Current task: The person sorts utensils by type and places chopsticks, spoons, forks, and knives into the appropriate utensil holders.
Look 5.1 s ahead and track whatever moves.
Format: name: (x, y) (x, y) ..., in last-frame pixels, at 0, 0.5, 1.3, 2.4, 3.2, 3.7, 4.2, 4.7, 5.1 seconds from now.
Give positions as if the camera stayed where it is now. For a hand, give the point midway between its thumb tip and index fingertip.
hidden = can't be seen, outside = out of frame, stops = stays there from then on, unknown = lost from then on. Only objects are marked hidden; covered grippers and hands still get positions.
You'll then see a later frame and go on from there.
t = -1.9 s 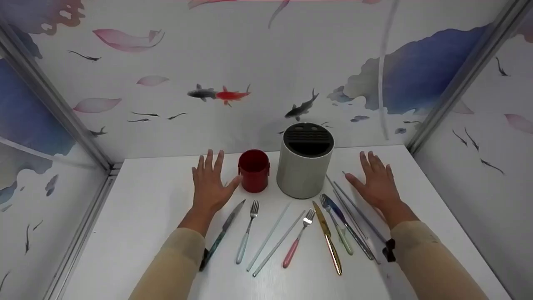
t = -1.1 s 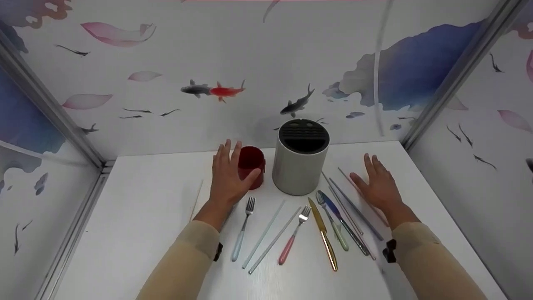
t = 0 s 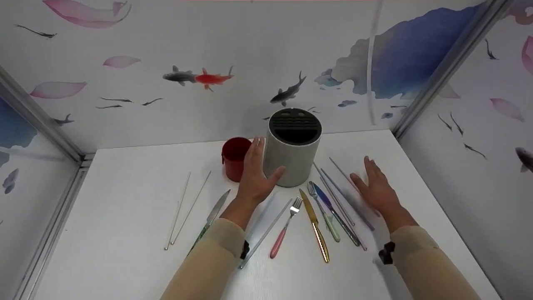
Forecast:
pink straw: (354, 187) (354, 187) (354, 187) (354, 187) (354, 187) (354, 188) (352, 179) (357, 169) (357, 158)
left hand: (279, 154) (283, 160) (281, 165) (287, 139) (288, 133) (287, 133) (287, 133) (287, 135) (286, 138)
right hand: (362, 167) (364, 172) (362, 176) (361, 193) (361, 194) (362, 196) (361, 191) (360, 179) (359, 170)

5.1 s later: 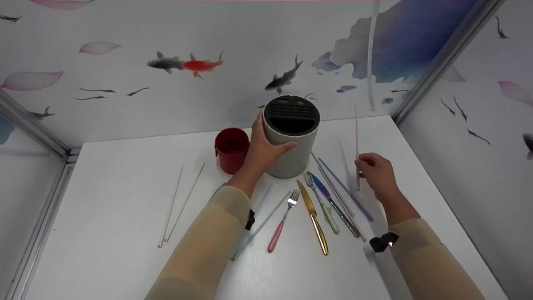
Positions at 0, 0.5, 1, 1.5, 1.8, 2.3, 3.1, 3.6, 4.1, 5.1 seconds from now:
pink straw: (357, 148) (360, 130) (361, 116) (370, 104) (367, 93) (366, 87) (345, 95) (340, 100) (328, 108) (314, 121)
right hand: (359, 160) (358, 145) (356, 133) (359, 120) (353, 109) (347, 102) (329, 109) (328, 111) (324, 113) (324, 116)

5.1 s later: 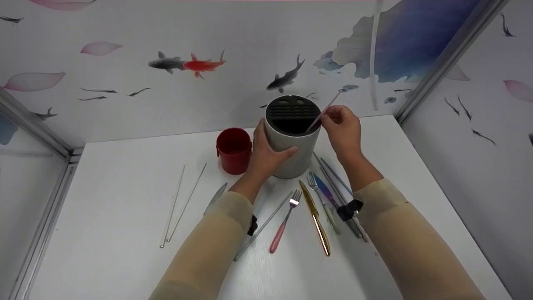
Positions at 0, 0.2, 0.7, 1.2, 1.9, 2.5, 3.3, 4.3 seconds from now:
right hand: (325, 115) (326, 116) (326, 115) (336, 115) (345, 142) (350, 168) (350, 189) (350, 191)

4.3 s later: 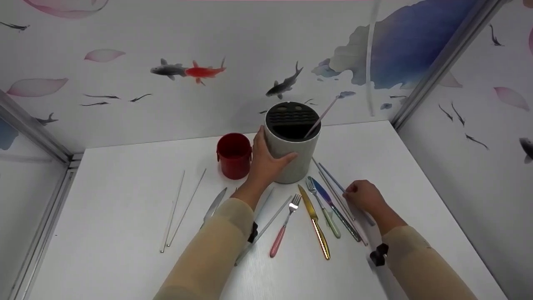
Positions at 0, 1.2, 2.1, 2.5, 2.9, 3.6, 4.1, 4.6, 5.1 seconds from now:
periwinkle blue straw: (346, 193) (349, 178) (353, 150) (356, 136) (359, 124) (359, 106) (337, 115) (329, 118) (313, 125)
left hand: (283, 141) (283, 141) (283, 142) (281, 145) (280, 150) (280, 152) (278, 157) (277, 160) (276, 161)
right hand: (349, 195) (350, 179) (351, 153) (352, 142) (353, 132) (349, 112) (331, 121) (325, 122) (325, 122)

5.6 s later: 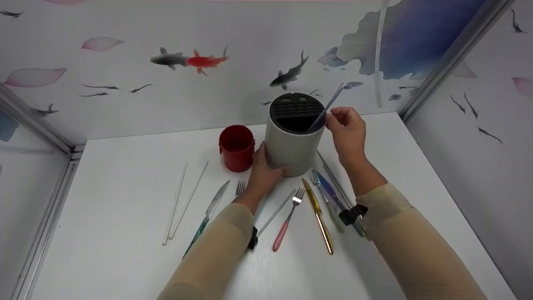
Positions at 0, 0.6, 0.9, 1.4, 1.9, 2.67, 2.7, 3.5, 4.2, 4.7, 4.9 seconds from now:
right hand: (332, 115) (335, 118) (340, 119) (351, 130) (355, 140) (353, 162) (352, 163) (344, 180) (345, 184) stops

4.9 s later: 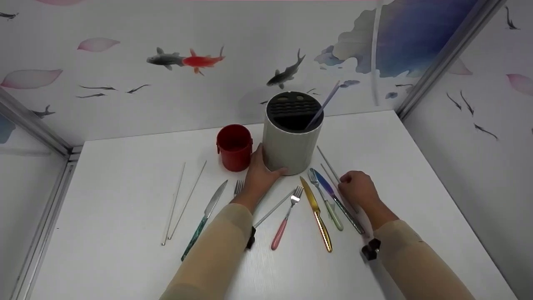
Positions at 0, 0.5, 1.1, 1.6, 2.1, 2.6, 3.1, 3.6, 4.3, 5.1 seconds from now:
pale gray-green straw: (338, 179) (340, 179) (343, 171) (349, 153) (351, 143) (352, 128) (364, 107) (370, 98) (349, 96) (333, 100)
right hand: (344, 184) (344, 184) (348, 176) (349, 160) (348, 149) (346, 135) (351, 117) (355, 107) (336, 108) (327, 114)

